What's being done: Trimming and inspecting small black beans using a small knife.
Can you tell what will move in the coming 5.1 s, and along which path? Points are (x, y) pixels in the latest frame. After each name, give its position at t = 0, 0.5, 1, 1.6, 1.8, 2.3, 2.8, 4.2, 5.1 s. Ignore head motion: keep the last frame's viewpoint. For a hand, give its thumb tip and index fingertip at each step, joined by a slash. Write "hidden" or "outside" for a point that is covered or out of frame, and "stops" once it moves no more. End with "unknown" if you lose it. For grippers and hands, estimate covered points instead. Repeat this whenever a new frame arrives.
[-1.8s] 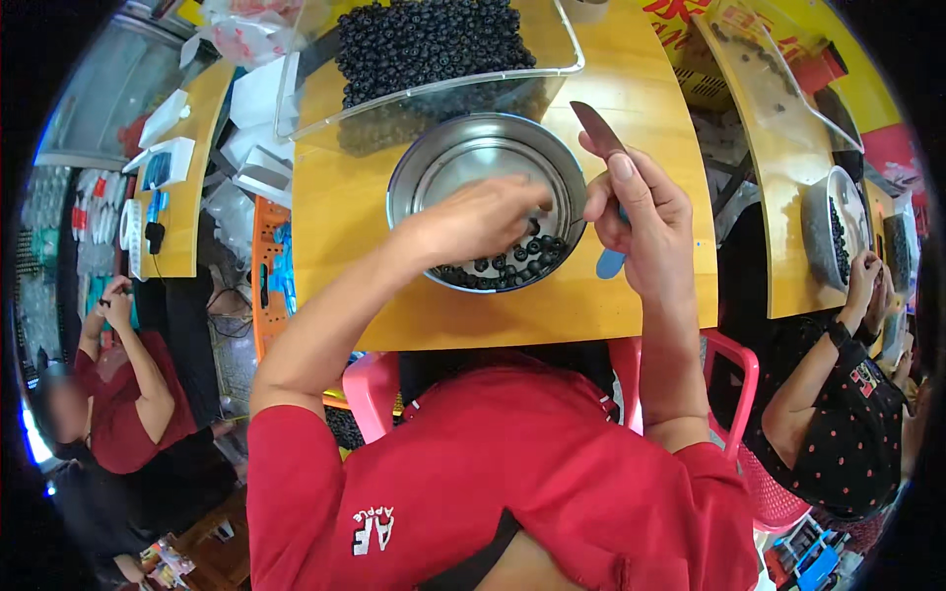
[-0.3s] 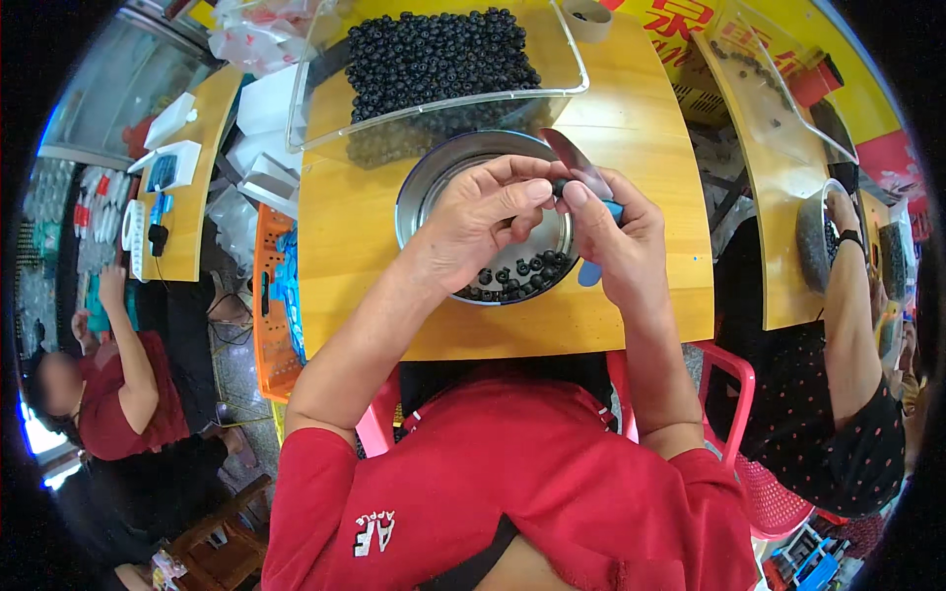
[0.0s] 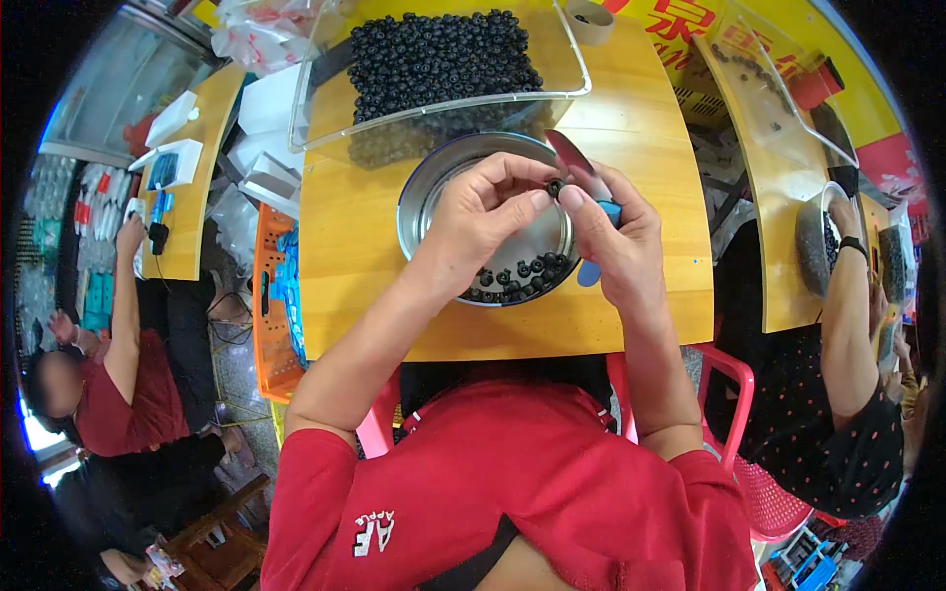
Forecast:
small black bean: (556, 189) (563, 195) (559, 195) (550, 205) (544, 205) hidden hidden hidden hidden
small black bean: hidden hidden hidden hidden hidden hidden (533, 210) (552, 201) (551, 194)
left hand: (549, 196)/(554, 176) (554, 205)/(560, 182) (550, 214)/(557, 185) (552, 218)/(551, 164) (535, 214)/(541, 162) (489, 267)/(485, 253) (524, 228)/(530, 209) (551, 219)/(555, 195) (548, 202)/(553, 188)
right hand: (570, 194)/(566, 164) (578, 190)/(564, 160) (577, 190)/(564, 163) (573, 198)/(562, 163) (571, 193)/(561, 163) (594, 189)/(578, 161) (556, 202)/(553, 179) (571, 191)/(552, 168) (582, 182)/(560, 163)

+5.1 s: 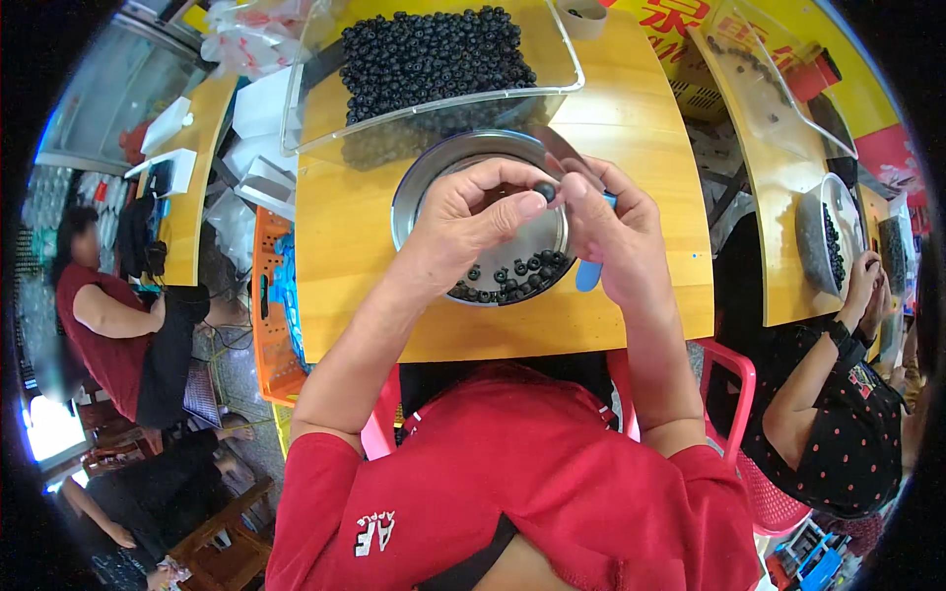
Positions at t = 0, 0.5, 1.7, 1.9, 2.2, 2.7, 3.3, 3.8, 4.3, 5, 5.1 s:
small knife with blue handle: (603, 195) (586, 205) (598, 201) (606, 201) (601, 203) (601, 199) (604, 197) (608, 197) (612, 192) (594, 200) (596, 195)
handful of black beans: hidden hidden (461, 213) hidden hidden hidden (488, 219) hidden hidden hidden (483, 240)
left hand: (542, 201)/(547, 186) (535, 200)/(540, 185) (498, 175)/(496, 196) (493, 247)/(473, 246) (491, 259)/(479, 248) (543, 207)/(554, 179) (538, 202)/(538, 175) (529, 193)/(546, 188) (521, 187)/(549, 194) (521, 182)/(547, 186) (510, 174)/(537, 184)
right hand: (577, 179)/(554, 160) (572, 192)/(542, 165) (597, 179)/(559, 167) (605, 179)/(567, 167) (598, 181)/(560, 175) (569, 182)/(555, 164) (568, 188)/(558, 158) (564, 200)/(564, 157) (586, 187)/(567, 159) (574, 194)/(552, 166) (587, 183)/(557, 160)

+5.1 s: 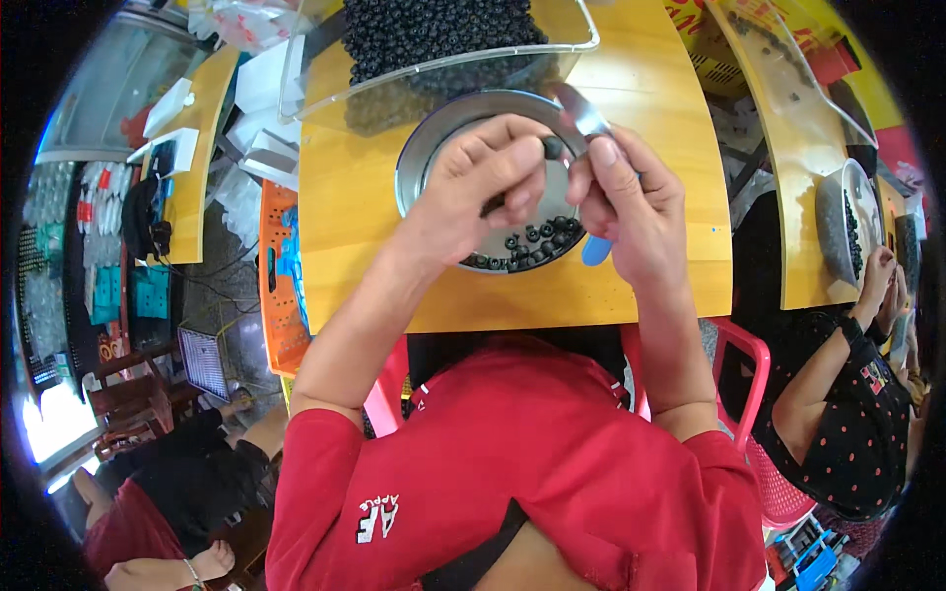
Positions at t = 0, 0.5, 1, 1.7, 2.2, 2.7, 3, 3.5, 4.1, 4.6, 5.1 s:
small black bean: hidden hidden hidden (552, 156) (551, 161) (552, 165) (543, 152) (488, 147) hidden hidden hidden
small black bean: hidden hidden hidden hidden hidden hidden hidden hidden (537, 207) (547, 163) (542, 157)
handful of black beans: (492, 204) hidden hidden hidden (491, 209) (495, 211) (491, 208) (468, 178) (477, 171) stops
left hand: (520, 135)/(550, 146) (526, 216)/(531, 215) (510, 240)/(521, 223) (540, 162)/(548, 144) (535, 167)/(547, 149) (530, 170)/(548, 153) (527, 159)/(541, 140) (481, 116)/(509, 134) (525, 219)/(525, 198) (547, 183)/(542, 156) (534, 174)/(533, 148)
right hand: (604, 146)/(572, 122) (624, 149)/(587, 127) unknown

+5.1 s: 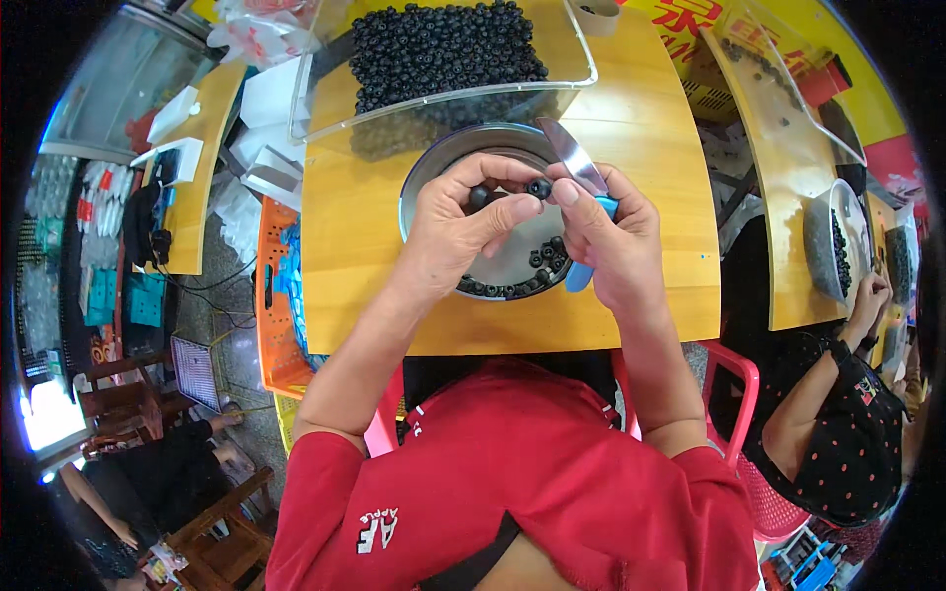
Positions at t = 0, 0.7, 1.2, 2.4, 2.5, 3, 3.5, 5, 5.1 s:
small knife with blue handle: (602, 198) (591, 195) (607, 193) (603, 181) (604, 180) (603, 181) (612, 183) (566, 201) (566, 201)
small black bean: (540, 188) (433, 208) hidden hidden hidden hidden hidden hidden hidden
handful of black beans: (480, 198) (418, 248) (273, 389) hidden hidden hidden hidden hidden hidden
small black bean: hidden hidden hidden hidden hidden (510, 210) (536, 196) (522, 191) (521, 191)
left hand: (533, 204)/(532, 179) (402, 206)/(446, 204) (258, 370)/(274, 374) (444, 268)/(447, 247) (454, 262)/(459, 248) (476, 234)/(472, 212) (537, 205)/(540, 186) (500, 184)/(518, 173) (498, 185)/(515, 175)
right hand: (561, 187)/(554, 170) (570, 187)/(549, 176) (600, 167)/(572, 155) (607, 164)/(586, 155) (607, 162)/(586, 153) (603, 162)/(582, 154) (590, 169)/(577, 154) (550, 190)/(527, 153) (549, 189)/(525, 154)

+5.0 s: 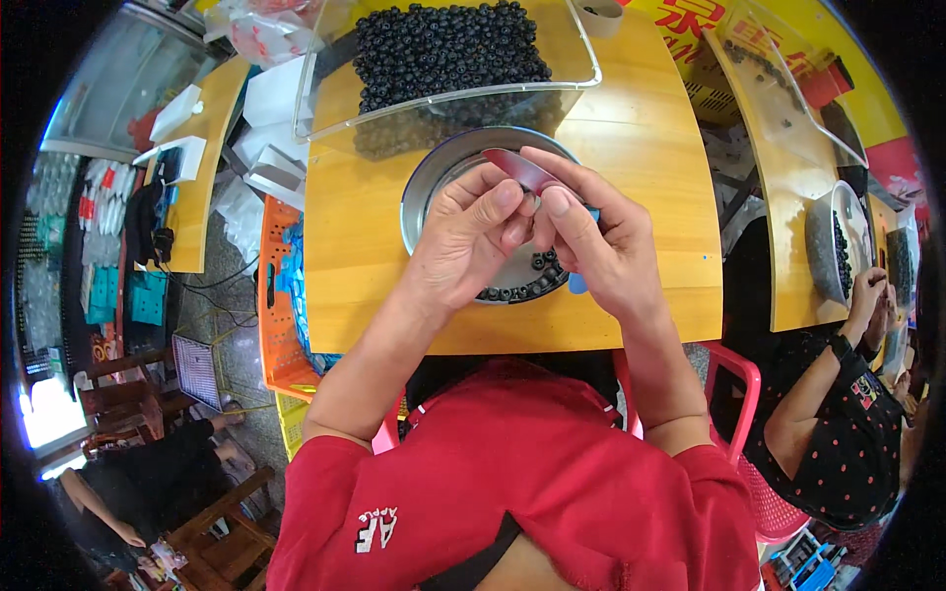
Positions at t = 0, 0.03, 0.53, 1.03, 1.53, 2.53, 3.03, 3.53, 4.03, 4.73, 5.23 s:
small knife with blue handle: (571, 202) (570, 203) (573, 197) (628, 189) (621, 195) (585, 201) (582, 203) (626, 191) (633, 199) (616, 201) (608, 194)
small black bean: hidden hidden hidden hidden hidden hidden hidden hidden hidden (555, 205) (525, 166)
left hand: (505, 185)/(523, 174) (503, 186)/(520, 176) (498, 197)/(522, 174) (538, 238)/(539, 227) (542, 232)/(535, 221) (505, 179)/(534, 177) (494, 178)/(529, 187) (544, 234)/(546, 226) (530, 237)/(527, 222) (545, 200)/(554, 198) (494, 162)/(536, 164)
right hand: (555, 191)/(532, 154) (554, 191)/(530, 155) (560, 186)/(533, 158) (633, 170)/(600, 147) (617, 177)/(587, 161) (563, 196)/(544, 166) (561, 195)/(538, 168) (613, 178)/(589, 157) (618, 186)/(592, 170) (598, 188)/(575, 171) (595, 180)/(563, 164)

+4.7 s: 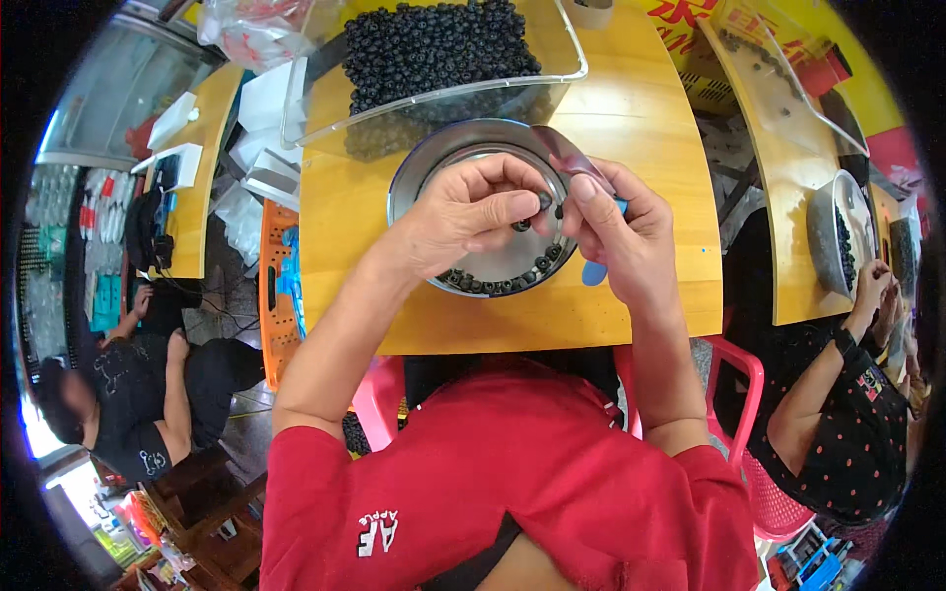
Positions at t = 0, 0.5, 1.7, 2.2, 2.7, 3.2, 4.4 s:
small knife with blue handle: (606, 195) (597, 188) (589, 195) (635, 178) (620, 191) (599, 190) (624, 172)
small black bean: (542, 201) (510, 162) (541, 186) hidden hidden hidden hidden
small black bean: hidden hidden hidden (530, 190) (554, 192) (551, 195) hidden
handful of black beans: hidden (475, 230) hidden hidden (511, 190) (494, 212) (486, 208)
left hand: (532, 196)/(542, 194) (478, 160)/(521, 160) (525, 190)/(542, 171) (527, 182)/(525, 173) (553, 208)/(547, 186) (552, 212)/(551, 181) (498, 159)/(529, 177)
right hand: (586, 182)/(563, 165) (582, 174)/(549, 158) (562, 176)/(545, 147) (619, 166)/(598, 140) (591, 172)/(580, 153) (572, 179)/(548, 157) (603, 165)/(580, 138)

